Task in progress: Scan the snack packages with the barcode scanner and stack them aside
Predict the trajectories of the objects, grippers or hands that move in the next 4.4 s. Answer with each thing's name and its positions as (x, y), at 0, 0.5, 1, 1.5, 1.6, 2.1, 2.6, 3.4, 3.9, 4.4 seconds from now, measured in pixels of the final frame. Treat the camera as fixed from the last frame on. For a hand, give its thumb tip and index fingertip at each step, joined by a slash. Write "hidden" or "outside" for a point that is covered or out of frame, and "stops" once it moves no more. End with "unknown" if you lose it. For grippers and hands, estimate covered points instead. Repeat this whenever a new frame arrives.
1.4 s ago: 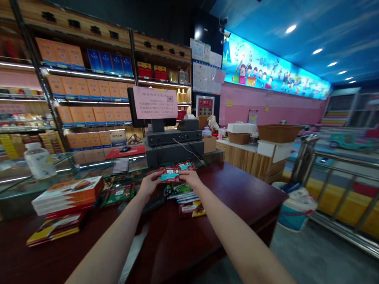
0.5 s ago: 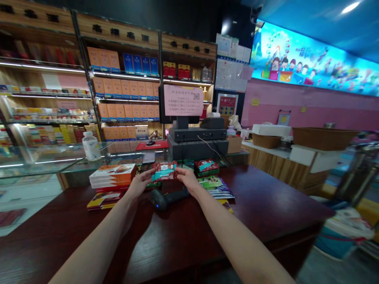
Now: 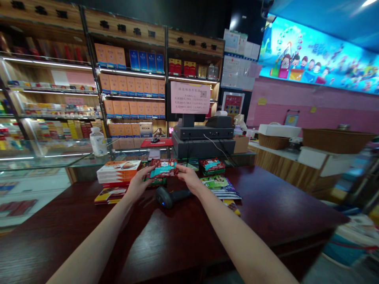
red and teal snack packet: (163, 169) (165, 170) (163, 175) (164, 173) (165, 171) (166, 170) (164, 171) (157, 173) (156, 174) (152, 173)
black handheld barcode scanner: (171, 197) (171, 197) (171, 197) (171, 197) (171, 197) (171, 197) (171, 197) (171, 197) (170, 197) (172, 186)
left hand: (154, 180)/(155, 167) (155, 173)/(154, 171) (156, 168)/(152, 178) (157, 170)/(151, 165) (158, 173)/(151, 160) (158, 181)/(157, 158) (156, 177)/(160, 158) (151, 181)/(155, 162) (148, 181)/(153, 164) (144, 183)/(149, 165)
right hand: (178, 177)/(173, 165) (175, 175)/(173, 168) (175, 170)/(175, 173) (176, 168)/(176, 170) (177, 168)/(177, 170) (178, 165)/(177, 167) (177, 166)/(176, 167) (179, 184)/(175, 175) (177, 205)/(170, 186) (178, 194)/(173, 175)

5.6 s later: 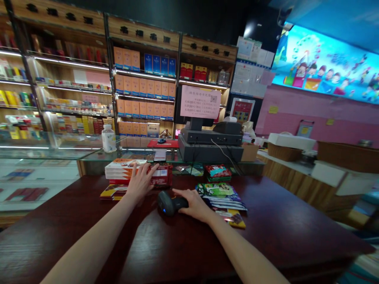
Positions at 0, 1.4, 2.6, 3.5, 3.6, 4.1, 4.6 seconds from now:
red and teal snack packet: (158, 175) (164, 169) (160, 177) (157, 176) stops
left hand: (151, 182)/(158, 165) (153, 168)/(155, 169) (152, 181)/(158, 176) (181, 172)/(183, 168) (188, 171)/(190, 166) (209, 170)/(207, 165) (212, 170)/(209, 167)
right hand: (179, 212)/(172, 191) (176, 170)/(175, 169) (171, 179)/(165, 175) (194, 172)/(188, 167) (201, 171)/(193, 166) (225, 170)/(218, 165) (227, 171)/(223, 167)

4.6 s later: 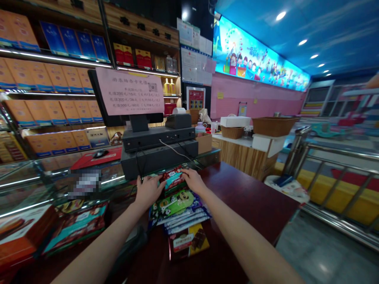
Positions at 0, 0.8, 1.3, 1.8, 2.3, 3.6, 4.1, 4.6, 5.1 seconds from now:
red and teal snack packet: (174, 179) (170, 183) (143, 188) (103, 202) (77, 211) (72, 221) (61, 227) (55, 232) (51, 241)
black handheld barcode scanner: (129, 248) (129, 248) (129, 248) (129, 248) (129, 248) (129, 248) (129, 248) (129, 248) (119, 252)
left hand: (165, 182)/(162, 177) (158, 191)/(161, 180) (130, 199)/(134, 183) (91, 220)/(93, 193) (59, 234)/(65, 204) (68, 229)/(67, 200) (57, 239)/(61, 205) (47, 247)/(51, 214) (43, 256)/(50, 219)
right hand: (184, 175)/(179, 171) (180, 183)/(177, 176) (158, 194)/(153, 179) (130, 209)/(119, 188) (110, 217)/(98, 194) (101, 198)/(104, 201) (95, 201)/(94, 199) (107, 240)/(107, 230) outside/(95, 255)

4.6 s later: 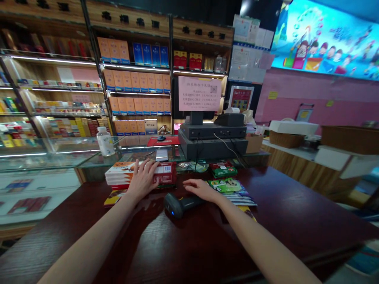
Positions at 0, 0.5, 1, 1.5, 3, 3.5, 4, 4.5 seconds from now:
red and teal snack packet: (162, 174) (161, 177) (159, 175) (158, 176) (177, 171) (183, 170) (181, 167) (167, 172)
black handheld barcode scanner: (180, 205) (178, 205) (178, 192) (181, 182) (185, 207) stops
left hand: (156, 180)/(159, 164) (154, 184)/(158, 166) (153, 182)/(157, 165) (152, 181)/(156, 165) (171, 175)/(176, 160) (178, 176)/(181, 160) (174, 169)/(175, 161) (162, 170)/(163, 168)
right hand: (186, 188)/(182, 184) (188, 216)/(178, 194) (186, 201)/(178, 182) (186, 193)/(181, 172) (193, 177)/(193, 168) (194, 174)/(194, 174) (194, 170)/(193, 169) (181, 166)/(180, 168)

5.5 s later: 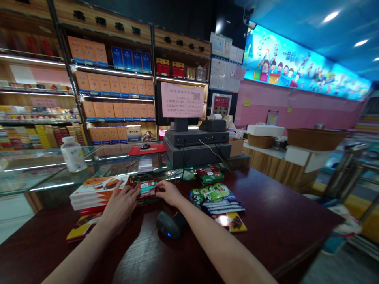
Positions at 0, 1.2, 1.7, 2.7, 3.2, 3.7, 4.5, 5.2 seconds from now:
red and green snack packet: (210, 174) (210, 174) (210, 174) (210, 174) (209, 175) (201, 172) (175, 172) (163, 179)
left hand: (136, 199)/(143, 191) (175, 183)/(176, 181) (195, 181)/(196, 176) (205, 181)/(202, 175) unknown
right hand: (156, 196)/(155, 187) (192, 182)/(188, 177) (212, 176)/(208, 171) (216, 177)/(215, 170) (214, 181)/(212, 169) (209, 183)/(206, 167) (188, 180)/(183, 166) (176, 181)/(172, 176)

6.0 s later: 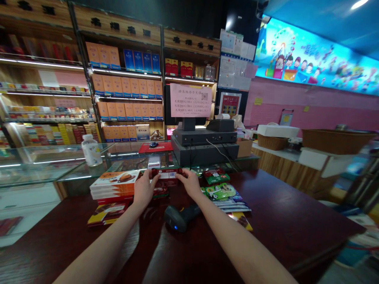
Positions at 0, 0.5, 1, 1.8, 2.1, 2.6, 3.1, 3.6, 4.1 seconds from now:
red and green snack packet: (166, 176) (165, 178) (159, 180) (152, 184) (151, 186) (151, 190) (150, 189) (149, 188) (148, 188)
black handheld barcode scanner: (181, 218) (181, 218) (181, 218) (181, 218) (181, 218) (180, 214) (179, 210) (174, 192) (173, 191)
left hand: (158, 175)/(154, 173) (162, 190)/(158, 165) (154, 189)/(155, 167) (146, 192)/(149, 173) (146, 193)/(149, 175) (146, 197)/(149, 178) (145, 197)/(148, 178) (142, 195)/(147, 176) (141, 194)/(145, 176)
right hand: (177, 174)/(177, 176) (175, 174)/(176, 175) (170, 176)/(172, 178) (176, 181)/(173, 176) (188, 191)/(184, 186) (195, 217)/(181, 201) (193, 219)/(181, 202) (186, 205)/(177, 182) (185, 204)/(176, 181)

